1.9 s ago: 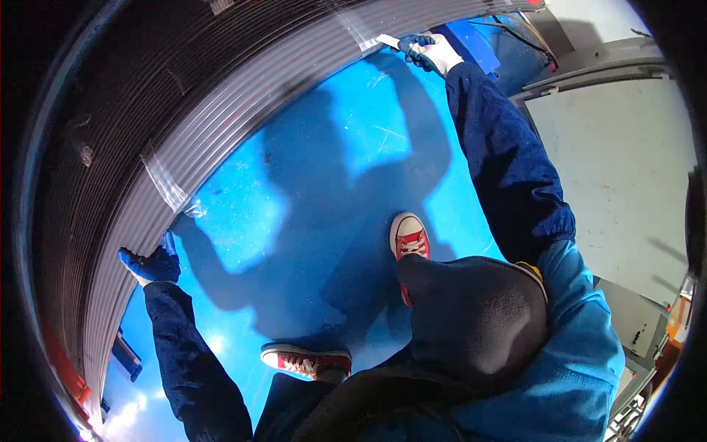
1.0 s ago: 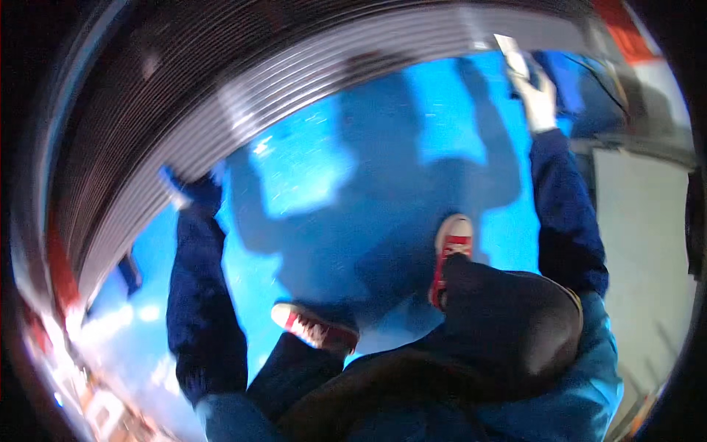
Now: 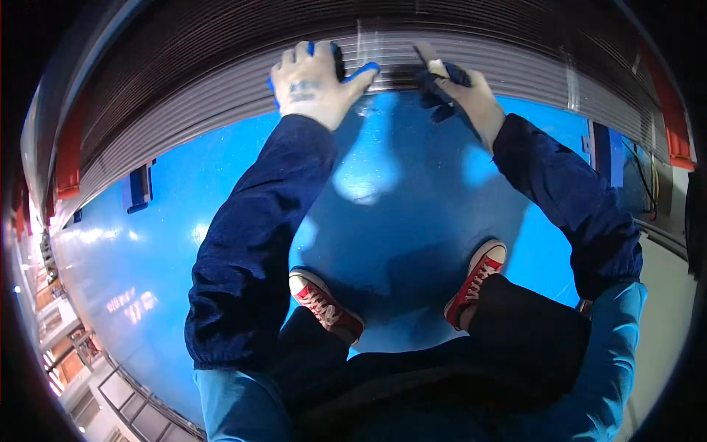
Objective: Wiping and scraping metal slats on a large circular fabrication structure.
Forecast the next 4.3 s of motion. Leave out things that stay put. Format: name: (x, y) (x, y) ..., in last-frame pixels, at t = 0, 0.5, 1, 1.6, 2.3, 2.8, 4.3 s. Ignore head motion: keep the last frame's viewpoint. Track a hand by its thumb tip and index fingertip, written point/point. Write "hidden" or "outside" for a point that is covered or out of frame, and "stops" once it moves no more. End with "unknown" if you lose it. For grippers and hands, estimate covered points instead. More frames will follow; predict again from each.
flat blade knife with pale handle: (434, 64) (426, 97) (415, 118) (408, 115) (434, 110) hidden (497, 225)
left hand: (355, 69)/(316, 48) (363, 55)/(332, 55) (354, 40)/(328, 48) (338, 37)/(310, 34) (379, 54)/(356, 48) (388, 56)/(388, 36) (340, 106)/(333, 48)
right hand: (432, 75)/(425, 75) (423, 98)/(413, 101) (412, 119)/(402, 122) (410, 114)/(398, 134) (439, 115)/(429, 123) (572, 102)/(581, 81) (549, 70)/(523, 78)

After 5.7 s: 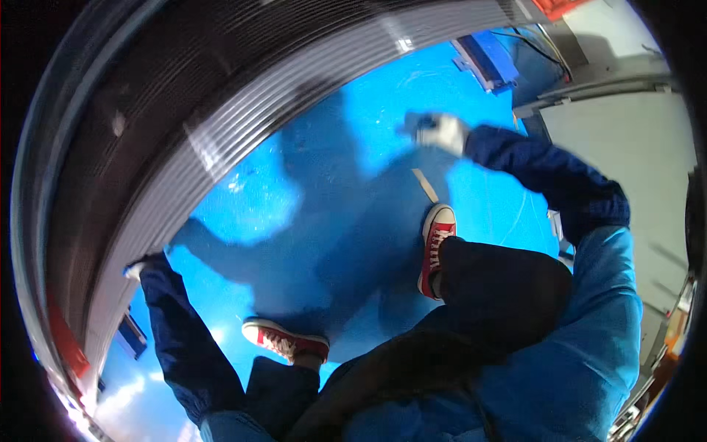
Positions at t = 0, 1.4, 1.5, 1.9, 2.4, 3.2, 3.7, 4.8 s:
flat blade knife with pale handle: (425, 186) (446, 56) (439, 49) (427, 54) (419, 53) (438, 82) (479, 52) (546, 31)
short strip of clear tape: (399, 34) (399, 34) (399, 34) (399, 34) (410, 47) outside outside outside
left hand: (122, 246)/(134, 244) (374, 35)/(387, 27) (366, 31)/(382, 25) (381, 30)/(401, 24) (393, 31)/(414, 24) (368, 20)/outside (350, 93)/(369, 25) (428, 48)/(446, 5)
right hand: (418, 135)/(418, 127) (454, 63)/(447, 66) (449, 57)/(442, 62) (438, 62)/(430, 68) (434, 68)/(425, 71) (443, 85)/(433, 95) (482, 56)/(473, 58) (544, 29)/(537, 30)

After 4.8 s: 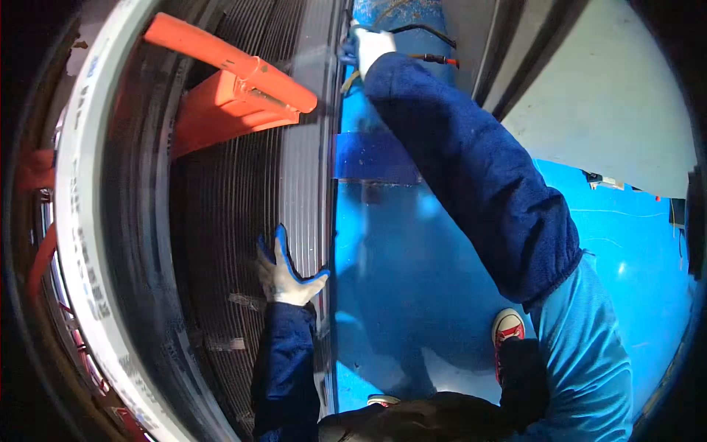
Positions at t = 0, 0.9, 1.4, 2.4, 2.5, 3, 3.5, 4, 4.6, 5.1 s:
flat blade knife with pale handle: (355, 27) (330, 51) (328, 70) (359, 271) (349, 296) (272, 371) (288, 380) (289, 413) (299, 407) (302, 407)
long strip of clear tape: (323, 408) (323, 408) (323, 408) (323, 408) (323, 408) (323, 408) (323, 408) (319, 418) (325, 427) (325, 438)
left hand: (320, 274)/(278, 231) (322, 280)/(277, 238) (322, 278)/(276, 237) (316, 357)/(276, 332) (320, 384)/(294, 364) (339, 419)/(296, 415) (316, 411)/(307, 410) (310, 411)/(311, 410) (311, 417)/(316, 415) (331, 430)/(327, 428)
right hand: (349, 33)/(349, 44) (334, 53)/(337, 56) (327, 71)/(334, 66) (369, 273)/(360, 255) (364, 300)/(352, 282) (280, 370)/(271, 362) (297, 377)/(288, 372) (293, 415)/(290, 404) (300, 406)/(293, 401) (307, 403)/(297, 402)

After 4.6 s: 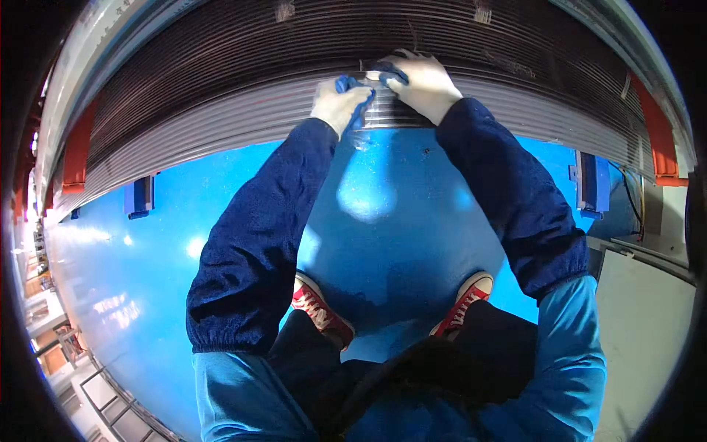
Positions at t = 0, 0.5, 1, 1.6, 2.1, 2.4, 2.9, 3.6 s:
flat blade knife with pale handle: (373, 75) (398, 82) (374, 82) (403, 79) (450, 58) (452, 90) (453, 140) (450, 195)
long strip of clear tape: (361, 119) (366, 123) (371, 122) (371, 149) (371, 163) stops
left hand: (369, 94)/(365, 102) (367, 132)/(361, 125) (370, 110)/(357, 116) (373, 170)/(364, 159) (289, 110)/(302, 112) (268, 118)/(284, 116) (242, 130)/(262, 121) (239, 126)/(253, 117)
right hand: (389, 78)/(386, 66) (415, 93)/(410, 76) (396, 90)/(392, 72) (425, 95)/(420, 71) (440, 86)/(455, 70) (415, 76)/(434, 49) (413, 70)/(422, 61) (476, 179)/(472, 167)

